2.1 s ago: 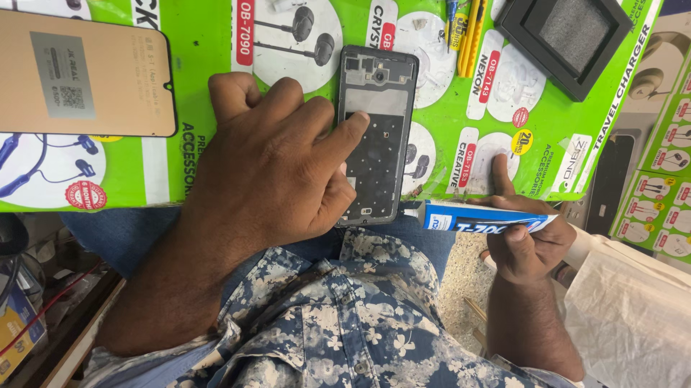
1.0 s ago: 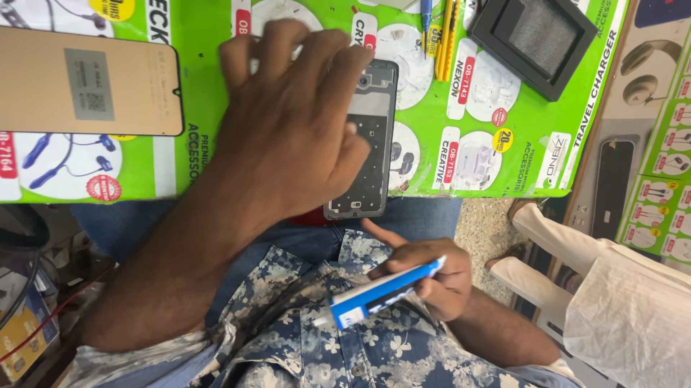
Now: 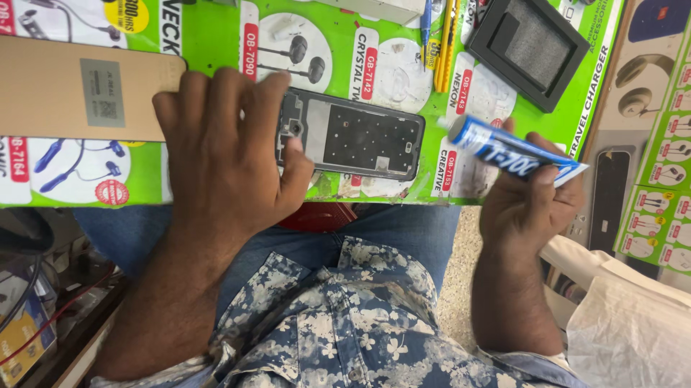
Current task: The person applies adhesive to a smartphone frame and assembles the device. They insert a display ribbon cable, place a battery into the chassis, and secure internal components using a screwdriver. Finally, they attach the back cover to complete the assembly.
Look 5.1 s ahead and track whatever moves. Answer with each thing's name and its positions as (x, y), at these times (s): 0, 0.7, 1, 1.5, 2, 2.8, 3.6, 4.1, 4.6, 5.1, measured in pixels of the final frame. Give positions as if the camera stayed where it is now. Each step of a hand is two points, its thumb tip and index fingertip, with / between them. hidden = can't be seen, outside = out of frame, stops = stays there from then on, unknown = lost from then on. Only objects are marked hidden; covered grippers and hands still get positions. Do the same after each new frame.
black smartphone frame: (350, 136) (347, 130) (345, 131) (345, 129) (345, 130) (346, 130) (341, 128) (332, 118) stops
blue T-7000 glue tube: (514, 152) (503, 151) (503, 152) (504, 157) (506, 161) (505, 166) (596, 122) (609, 119) (614, 49) outside
left hand: (287, 136)/(274, 81) (299, 162)/(308, 122) (298, 163)/(305, 129) (293, 163)/(303, 131) (292, 164)/(300, 135) (293, 162)/(298, 134) (285, 159)/(289, 125) (152, 161)/(151, 140) outside outside
right hand: (551, 171)/(538, 150) (536, 167)/(530, 143) (536, 169)/(529, 144) (538, 172)/(531, 145) (540, 176)/(530, 149) (539, 180)/(528, 155) (614, 167)/(598, 133) (610, 148)/(599, 117) (660, 86)/(643, 44) outside

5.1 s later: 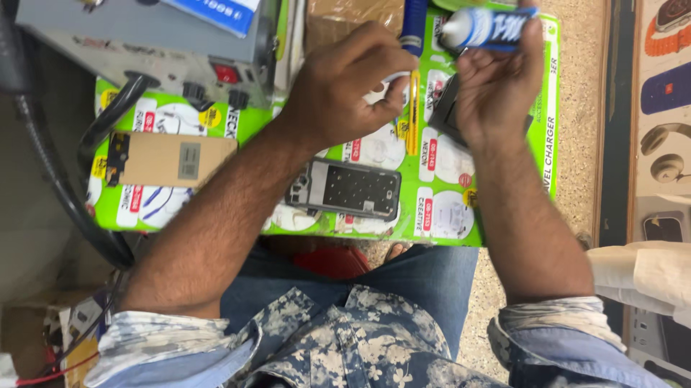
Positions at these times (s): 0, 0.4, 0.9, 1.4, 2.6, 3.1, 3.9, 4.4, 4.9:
blue T-7000 glue tube: (489, 29) (464, 40) (457, 42) stops
left hand: (404, 77)/(410, 59) (377, 62)/(366, 45) (375, 71)/(362, 55) stops
right hand: (541, 19)/(510, 6) (508, 21)/(492, 1) (496, 26)/(483, 10) (495, 27)/(481, 12) (495, 29)/(481, 17) stops

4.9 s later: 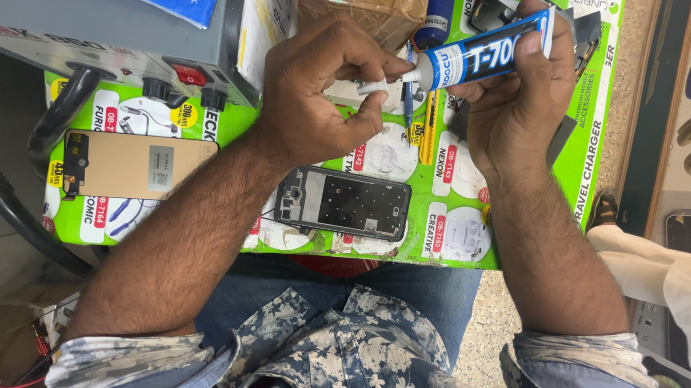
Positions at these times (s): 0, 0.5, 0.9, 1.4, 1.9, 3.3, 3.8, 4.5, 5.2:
blue T-7000 glue tube: (487, 52) (487, 53) (488, 54) (492, 59) (494, 59) (492, 68) (490, 75) (574, 36) (256, 36)
left hand: (383, 85)/(370, 76) (383, 87)/(372, 77) (384, 89)/(376, 76) (377, 87)/(372, 78) (380, 86)/(364, 69) (384, 86)/(368, 91) (390, 88)/(368, 91) (400, 113)/(371, 88) (303, 56)/(262, 29)
right hand: (537, 37)/(518, 19) (538, 37)/(519, 21) (538, 37)/(519, 22) (537, 49)/(537, 33) (539, 48)/(534, 19) (534, 67)/(533, 36) (524, 85)/(526, 48) (584, 49)/(617, 20) (433, 108)/(452, 64)

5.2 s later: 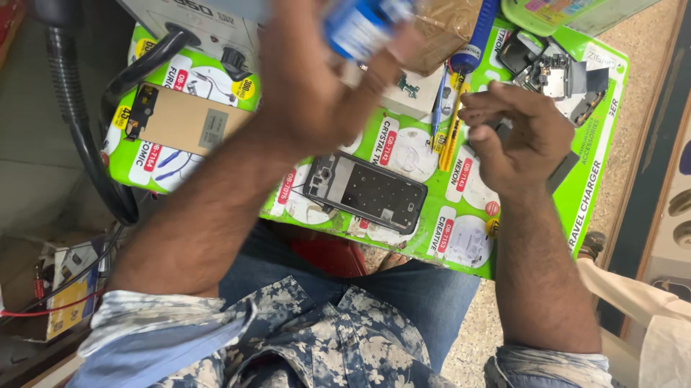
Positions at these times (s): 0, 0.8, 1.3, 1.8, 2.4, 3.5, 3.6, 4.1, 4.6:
display panel with tan backing: (190, 123) (190, 123) (193, 123) (201, 127) (232, 145) (417, 117) (358, 97) (204, 153) (226, 156)
right hand: (476, 124)/(499, 89) (455, 114)/(466, 96) (445, 111)/(455, 99) (443, 114)/(455, 100) (436, 123)/(448, 107) (462, 156)/(427, 124) (439, 150)/(424, 118) (398, 250)/(369, 148) (378, 239)/(378, 142)

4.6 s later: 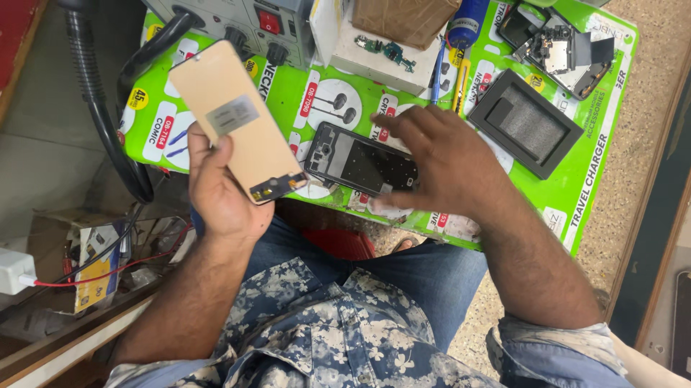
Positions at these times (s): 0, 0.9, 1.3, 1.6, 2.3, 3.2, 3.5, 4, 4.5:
black smartphone frame: (365, 165) (360, 163) (396, 145) (462, 122) (498, 121) (503, 118) (483, 109) (471, 99) (463, 120)
display panel with tan backing: (236, 123) (187, 102) (189, 107) (216, 116) (224, 109) stops
left hand: (217, 137)/(217, 119) (188, 127)/(168, 93) (182, 119)/(162, 71) (201, 125)/(192, 79) unknown
right hand: (382, 213)/(379, 117) (407, 215)/(366, 128) (423, 177)/(459, 71) (534, 138)/(610, 19) (598, 118)/(639, 21) (617, 113)/outside (564, 115)/(599, 11) (500, 135)/(616, 45) (493, 147)/(580, 57)

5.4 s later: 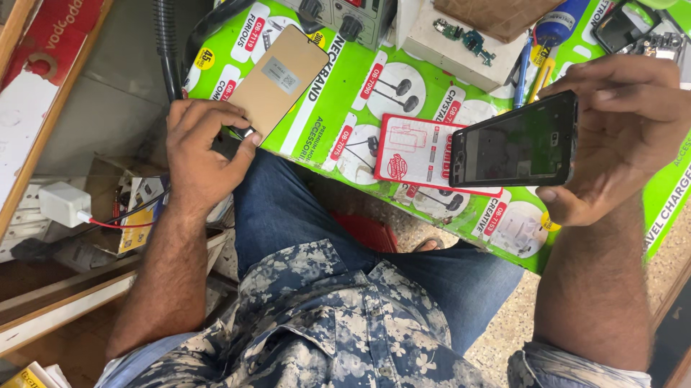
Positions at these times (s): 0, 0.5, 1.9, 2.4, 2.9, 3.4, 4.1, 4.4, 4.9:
black smartphone frame: (510, 145) (509, 144) (543, 130) (598, 119) (594, 108) (596, 108) (589, 112) (580, 115) (573, 113)
display panel with tan backing: (270, 86) (273, 82) (237, 126) (414, 49) (504, 28) (540, 47) (553, 64) (560, 69) (552, 77)
left hand: (254, 136)/(244, 127) (269, 125)/(235, 82) (220, 136)/(239, 99) (374, 56)/(413, 18) (506, 72)/outside (524, 99)/(531, 12) (533, 119)/(533, 33) (534, 124)/(536, 37) (536, 120)/(536, 39)
right hand: (537, 178)/(616, 93) (536, 178)/(631, 85) (566, 171)/(690, 53) (683, 140)/outside (676, 124)/outside (670, 107)/outside (642, 118)/outside (634, 114)/(690, 16) (632, 105)/(687, 12)

